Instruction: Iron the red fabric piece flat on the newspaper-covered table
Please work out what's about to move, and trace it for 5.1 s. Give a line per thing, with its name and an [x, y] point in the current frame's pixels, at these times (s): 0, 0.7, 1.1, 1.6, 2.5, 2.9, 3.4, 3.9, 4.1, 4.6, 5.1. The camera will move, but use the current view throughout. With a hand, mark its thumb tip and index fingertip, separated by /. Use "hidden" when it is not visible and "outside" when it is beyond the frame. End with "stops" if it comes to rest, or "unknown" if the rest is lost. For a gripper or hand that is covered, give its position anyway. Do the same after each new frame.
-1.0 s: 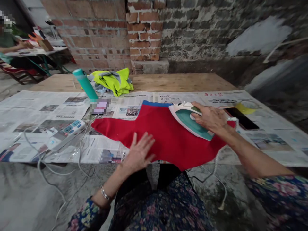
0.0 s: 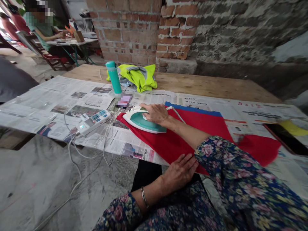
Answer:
white and teal steam iron: [144, 121] [159, 136] [205, 125] [216, 122] [193, 117] [266, 132] [279, 145] [294, 148] [274, 148] outside outside
left hand: [191, 171]/[197, 164] [186, 167]/[195, 160] [178, 163]/[193, 158] [181, 134]/[183, 130] [171, 128]/[161, 117] [172, 127]/[161, 117] [169, 126]/[157, 117] [192, 135]/[188, 123] [226, 168]/[226, 157] [219, 168]/[224, 172] [224, 174]/[224, 165]
right hand: [142, 114]/[138, 107] [158, 130]/[150, 119] [208, 116]/[206, 108] [224, 117]/[221, 105] [199, 112]/[191, 99] [282, 129]/[279, 110] [299, 145]/[297, 127] outside [296, 147]/[292, 127] outside outside

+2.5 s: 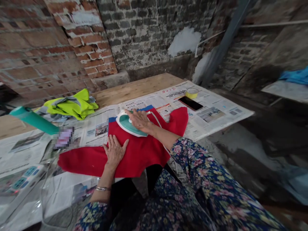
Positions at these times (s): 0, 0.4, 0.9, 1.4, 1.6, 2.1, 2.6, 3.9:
white and teal steam iron: [132, 124] [172, 112] [185, 114] [189, 113] [183, 119] [198, 115] [203, 116] [130, 139]
left hand: [125, 141]/[113, 136] [124, 140]/[112, 136] [120, 141]/[108, 138] [139, 139]/[133, 130] [171, 148]/[169, 139] [167, 151]/[172, 151] [171, 154]/[169, 146] [135, 167]/[134, 160]
right hand: [132, 118]/[124, 111] [175, 107]/[169, 96] [189, 110]/[185, 100] [192, 107]/[188, 97] [188, 113]/[182, 102] [203, 109]/[201, 98] [205, 110]/[204, 101] [131, 133]/[121, 125]

